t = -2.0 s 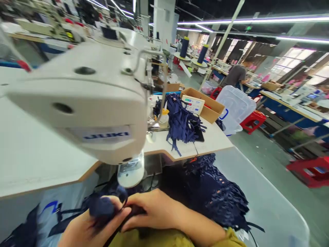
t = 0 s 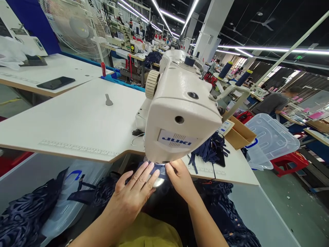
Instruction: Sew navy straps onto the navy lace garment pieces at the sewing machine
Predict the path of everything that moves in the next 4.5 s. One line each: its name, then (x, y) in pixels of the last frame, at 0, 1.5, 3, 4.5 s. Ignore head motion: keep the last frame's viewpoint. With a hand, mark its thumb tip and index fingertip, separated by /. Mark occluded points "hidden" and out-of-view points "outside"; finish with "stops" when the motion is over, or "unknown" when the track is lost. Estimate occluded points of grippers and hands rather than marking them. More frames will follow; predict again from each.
navy lace garment piece: (163, 196) (172, 196) (161, 199) (156, 195)
left hand: (153, 186)/(161, 172) (157, 187)/(159, 174) (141, 186)/(161, 174) (138, 192)/(153, 187)
right hand: (168, 164)/(164, 170) (182, 181)/(181, 184) (168, 162)/(168, 163) (188, 192)/(184, 193)

